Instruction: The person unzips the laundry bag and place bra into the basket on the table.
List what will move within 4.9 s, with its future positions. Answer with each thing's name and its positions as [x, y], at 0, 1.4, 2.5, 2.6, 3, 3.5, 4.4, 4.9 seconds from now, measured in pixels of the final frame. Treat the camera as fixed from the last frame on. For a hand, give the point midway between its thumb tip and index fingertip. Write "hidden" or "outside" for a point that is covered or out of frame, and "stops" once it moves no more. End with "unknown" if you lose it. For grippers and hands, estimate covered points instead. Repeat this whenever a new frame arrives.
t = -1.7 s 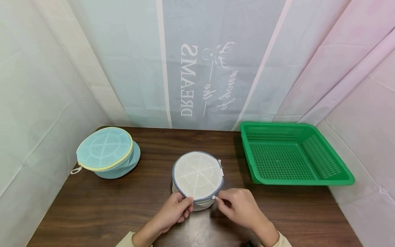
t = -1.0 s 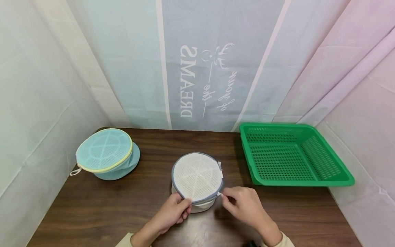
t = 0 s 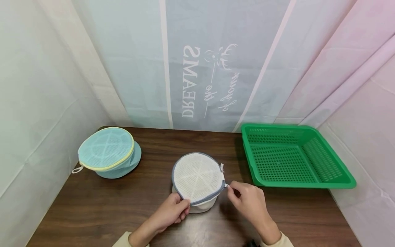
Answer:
left hand: [191, 211] [178, 185] [182, 186] [183, 187] [185, 188] [186, 191] [184, 190] [180, 189]
right hand: [236, 194] [235, 191] [193, 197] [194, 196] [195, 196] [195, 197] [195, 197] [204, 189]

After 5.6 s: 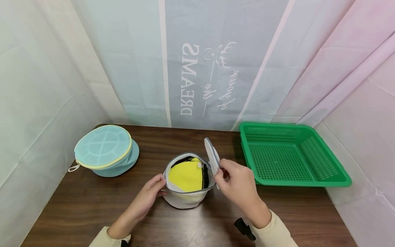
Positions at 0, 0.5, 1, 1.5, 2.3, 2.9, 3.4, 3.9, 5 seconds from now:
white mesh laundry bag: [187, 188] [182, 187] [180, 187] stops
yellow bra with black straps: [187, 176] [187, 176] [187, 176] [187, 176] [187, 176] [187, 176] [187, 176] [177, 174] [177, 175]
left hand: [168, 184] [162, 183] [160, 183] [161, 183] [160, 184] [162, 183] [162, 182] [163, 184] [166, 185]
right hand: [225, 175] [241, 174] [243, 181] [244, 190] [243, 198] [229, 183] [206, 175] [195, 175] [187, 182]

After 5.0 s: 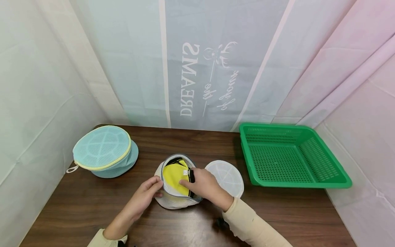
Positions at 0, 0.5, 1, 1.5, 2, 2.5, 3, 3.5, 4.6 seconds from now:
yellow bra with black straps: [177, 177] [177, 177] [179, 176] [181, 175] [188, 174] [205, 164] [223, 159] [244, 147] [271, 141]
right hand: [187, 183] [191, 183] [194, 177] [199, 175] [205, 171] [223, 164] [242, 159] [261, 149] [290, 146]

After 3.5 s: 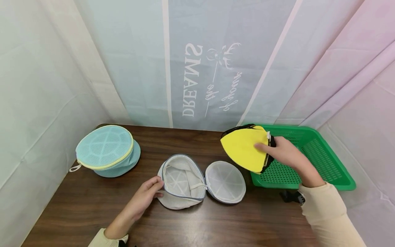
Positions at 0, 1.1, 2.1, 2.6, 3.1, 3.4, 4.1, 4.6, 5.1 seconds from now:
yellow bra with black straps: [246, 148] [273, 142] [265, 151] stops
right hand: [263, 150] [293, 147] [281, 152] [281, 154] [281, 155] [282, 154] [287, 149] [289, 145] [286, 138]

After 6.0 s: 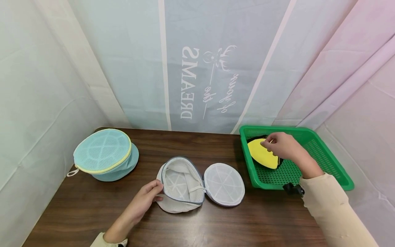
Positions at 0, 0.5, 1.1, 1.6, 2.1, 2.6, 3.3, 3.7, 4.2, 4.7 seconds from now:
white mesh laundry bag: [180, 186] [180, 186] [180, 187] [180, 186] [180, 186] [180, 186] [180, 186] [181, 186] [181, 182] [183, 175]
right hand: [267, 147] [256, 157] [240, 171] [225, 187] [216, 200] [205, 210] [202, 212] [201, 210] [200, 205] [201, 196]

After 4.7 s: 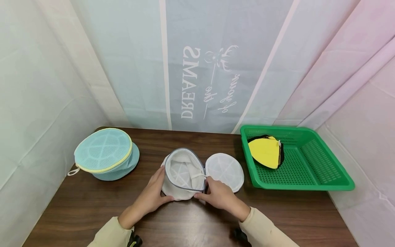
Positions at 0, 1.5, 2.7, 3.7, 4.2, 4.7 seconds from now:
white mesh laundry bag: [184, 175] [188, 152] [187, 145] stops
left hand: [171, 183] [177, 159] [175, 150] [161, 156] [115, 141] unknown
right hand: [202, 195] [205, 166] [204, 158] stops

